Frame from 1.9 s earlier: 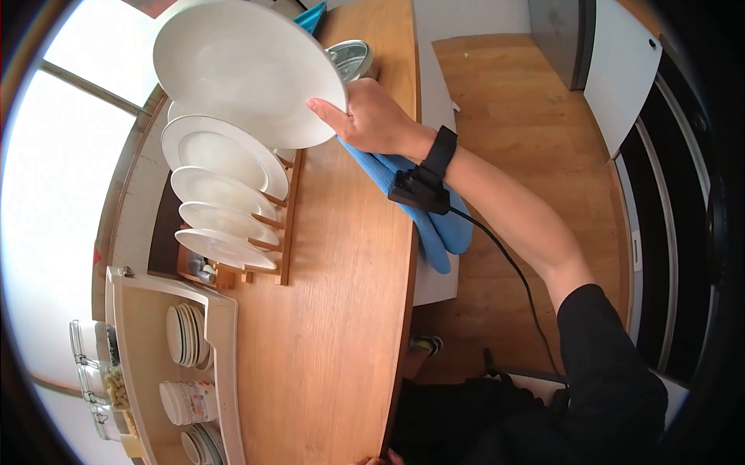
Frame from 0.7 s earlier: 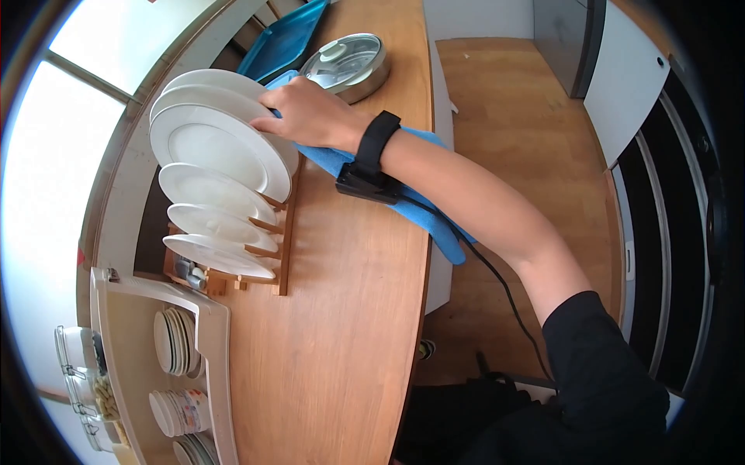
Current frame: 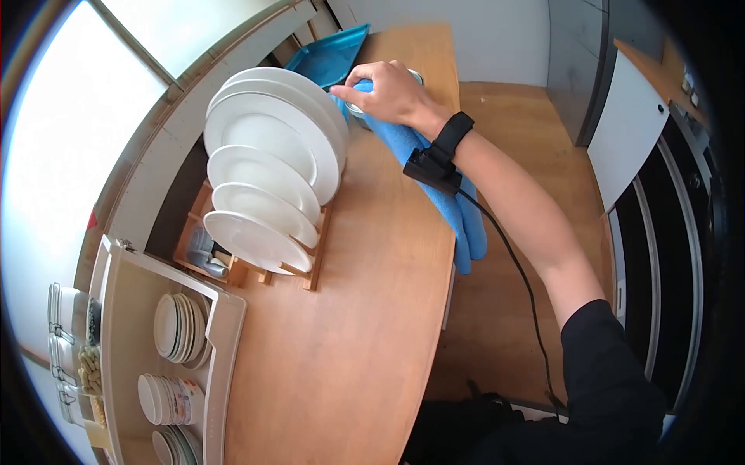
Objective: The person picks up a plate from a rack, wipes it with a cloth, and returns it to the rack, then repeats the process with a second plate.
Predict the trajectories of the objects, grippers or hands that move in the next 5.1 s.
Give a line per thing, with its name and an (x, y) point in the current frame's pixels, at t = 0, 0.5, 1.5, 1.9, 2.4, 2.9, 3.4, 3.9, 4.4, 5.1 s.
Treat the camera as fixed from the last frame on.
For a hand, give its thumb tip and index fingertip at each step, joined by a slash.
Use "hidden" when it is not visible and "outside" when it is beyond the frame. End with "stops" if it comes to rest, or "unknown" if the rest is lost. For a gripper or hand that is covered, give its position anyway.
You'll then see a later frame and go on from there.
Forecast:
white wide-rimmed plate: (279, 76) (274, 68) (475, 158) outside outside outside outside outside outside outside
blue cloth: (405, 146) (433, 176) (555, 286) outside outside outside (262, 459) (244, 456) (266, 446) (266, 443)
left hand: (401, 463)/outside (397, 464)/outside outside outside outside outside outside outside outside outside
right hand: (330, 96)/(349, 93) (309, 99)/(318, 98) (564, 133)/(552, 146) outside/(389, 447) outside/(350, 459) (320, 451)/(346, 425) (207, 434)/(207, 423) outside outside outside

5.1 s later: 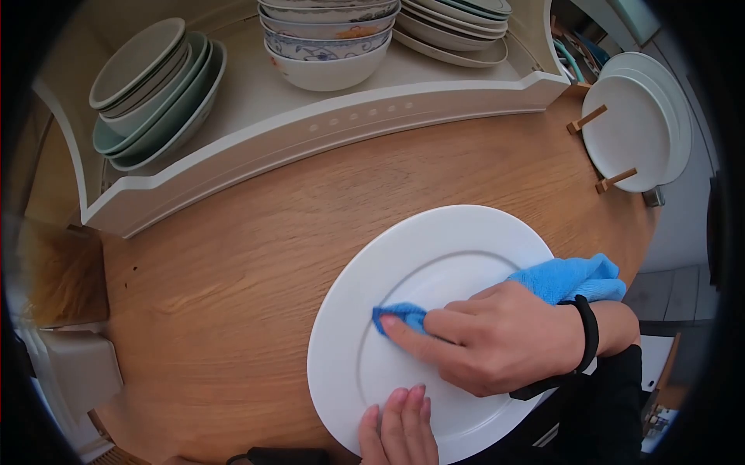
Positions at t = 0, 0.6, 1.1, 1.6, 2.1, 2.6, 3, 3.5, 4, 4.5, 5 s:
white wide-rimmed plate: (433, 331) (436, 336) (437, 335) (435, 334) (435, 334) (449, 336) (450, 336) (450, 338) (440, 333) stops
blue cloth: (552, 282) (569, 285) (559, 292) (558, 290) (599, 272) (585, 258) (480, 287) (581, 269) (585, 261) (582, 259) (505, 312)
left hand: (408, 440)/(410, 401) (408, 442)/(412, 400) (411, 441)/(412, 399) (409, 439)/(410, 399) (419, 437)/(407, 402) (433, 452)/(421, 400) (431, 453)/(420, 401) (431, 453)/(419, 401) (432, 451)/(408, 401) (433, 452)/(419, 401) (438, 449)/(404, 401)
right hand: (444, 359)/(396, 323) (442, 335)/(391, 288) (432, 366)/(372, 333) (437, 356)/(386, 314) (496, 322)/(465, 293) (511, 347)/(469, 342) (527, 290)/(480, 295) (490, 360)/(444, 350) (489, 338)/(443, 334) (487, 345)/(448, 349) (505, 320)/(507, 305)

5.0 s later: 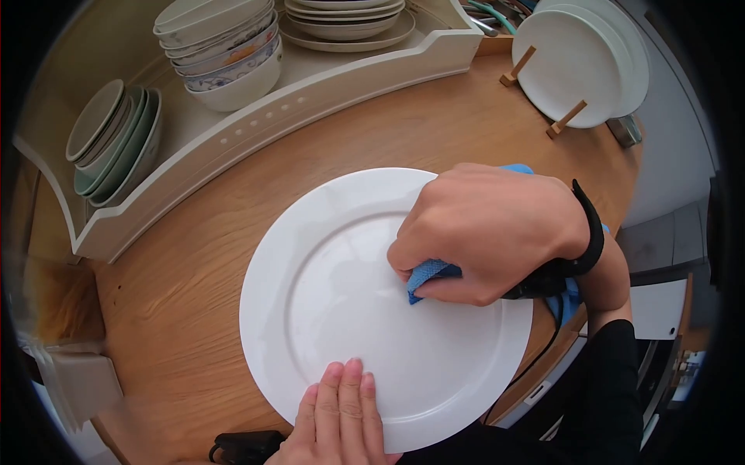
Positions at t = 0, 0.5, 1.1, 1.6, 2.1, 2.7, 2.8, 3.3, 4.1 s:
white wide-rimmed plate: (385, 309) (385, 308) (383, 307) (373, 311) (370, 311) (370, 313) (371, 313) (374, 313) (378, 310)
blue cloth: (431, 273) (520, 190) (519, 190) (415, 266) (412, 224) (395, 242) (388, 257) (382, 269) (525, 229)
left hand: (400, 433)/(354, 381) (397, 432)/(355, 380) (400, 433)/(355, 382) (370, 430)/(353, 379) (348, 416)/(350, 378) (352, 418)/(352, 376) (352, 417)/(351, 377) (360, 420)/(355, 376) (367, 426)/(360, 377)
right hand: (433, 282)/(431, 266) (418, 289)/(420, 272) (418, 281)/(416, 264) (412, 282)/(408, 263) (401, 238)/(404, 221) (394, 252)/(396, 237) (390, 263)/(392, 248) (387, 270)/(388, 253) (453, 346)/(451, 331)

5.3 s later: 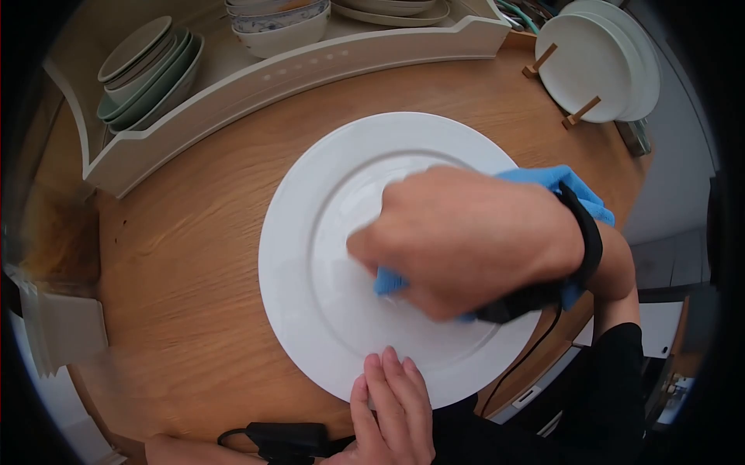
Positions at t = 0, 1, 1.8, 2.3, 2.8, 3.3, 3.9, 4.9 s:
white wide-rimmed plate: (399, 258) (384, 254) stops
blue cloth: (541, 179) (352, 197) (516, 202) (507, 220) (522, 230) (543, 188) (506, 196) (512, 196)
left hand: (391, 395)/(393, 360) (362, 383)/(387, 351) (403, 399)/(405, 381) (403, 397)/(409, 380) (426, 406)/(419, 392) (424, 408)/(399, 408) (423, 406)/(396, 407) (424, 412)/(388, 408)
right hand: (411, 275)/(404, 255) (361, 203)/(359, 190) (354, 279)/(356, 257) (353, 294)/(359, 276) (382, 357)/(381, 329) (359, 180)/(356, 164) (321, 276)/(324, 265) (338, 296)/(298, 264)

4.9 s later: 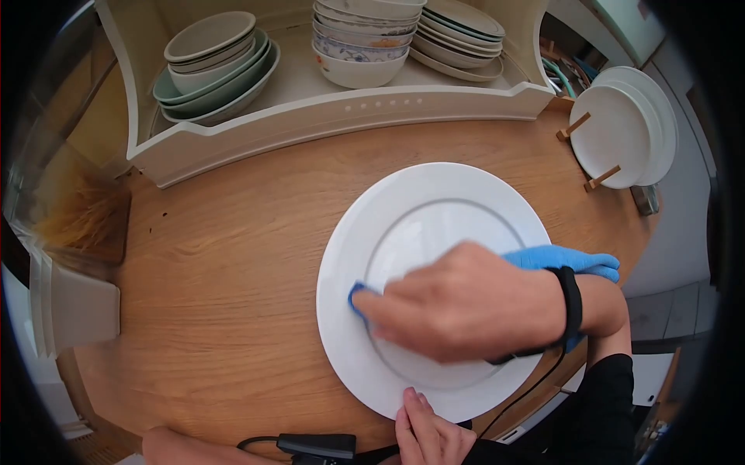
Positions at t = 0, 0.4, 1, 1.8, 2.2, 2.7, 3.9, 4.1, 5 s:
white wide-rimmed plate: (436, 291) (435, 291) (438, 291) (443, 295) (456, 293) (466, 296) (469, 299) (468, 301) (456, 298)
blue cloth: (549, 258) (399, 236) (542, 281) (553, 301) (575, 303) (596, 337) (549, 363) (542, 369) (541, 377)
left hand: (450, 426)/(422, 421) (449, 425)/(419, 420) (448, 427)/(422, 422) (444, 430)/(422, 419) (449, 431)/(435, 417) (444, 426)/(429, 418) (464, 427)/(430, 420) (461, 425)/(429, 419) (436, 403)/(414, 423)
right hand: (401, 322)/(371, 292) (429, 259)/(381, 235) (403, 358)/(345, 328) (399, 367)/(346, 324) (426, 380)/(383, 354) (513, 232)/(484, 222) (548, 337)/(538, 304) (542, 341)/(535, 306) (540, 344)/(536, 322)

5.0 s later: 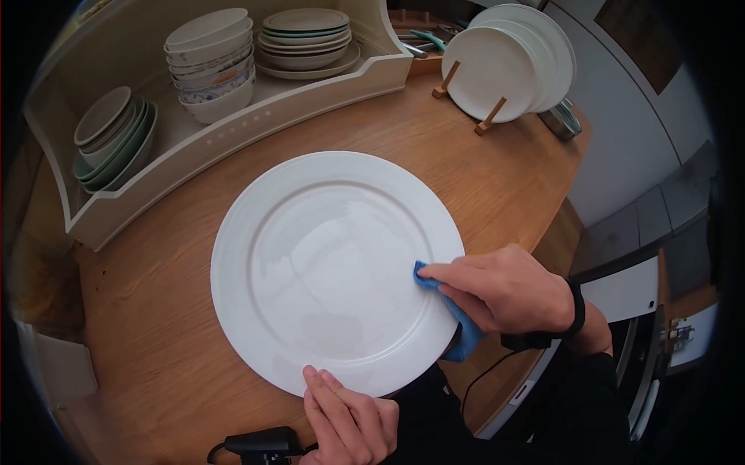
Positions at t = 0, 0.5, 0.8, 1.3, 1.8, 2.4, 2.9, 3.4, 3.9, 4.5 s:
white wide-rimmed plate: (338, 273) (340, 272) (339, 274) (335, 273) (336, 273) (335, 276) (335, 275) (327, 275) (317, 270) (330, 262)
blue cloth: (463, 328) (484, 313) (485, 299) (464, 320) (415, 346) (426, 339) (402, 352) (394, 315) (276, 321) (287, 308)
left hand: (356, 380)/(341, 404) (353, 377)/(340, 405) (354, 378)/(341, 406) (356, 399)/(336, 394) (356, 396)/(336, 390) (356, 397)/(336, 393) (357, 395)/(340, 393) (357, 403)/(336, 397) (371, 404)/(356, 394) (356, 381)/(348, 382)
right hand: (447, 294)/(432, 273) (463, 278)/(446, 268) (469, 269)/(454, 256) (440, 281)/(430, 263) (437, 361)/(410, 336) (438, 362)/(413, 339) (424, 362)/(404, 348) (413, 317)/(395, 305) (314, 330)/(287, 316) (327, 311)/(287, 298)

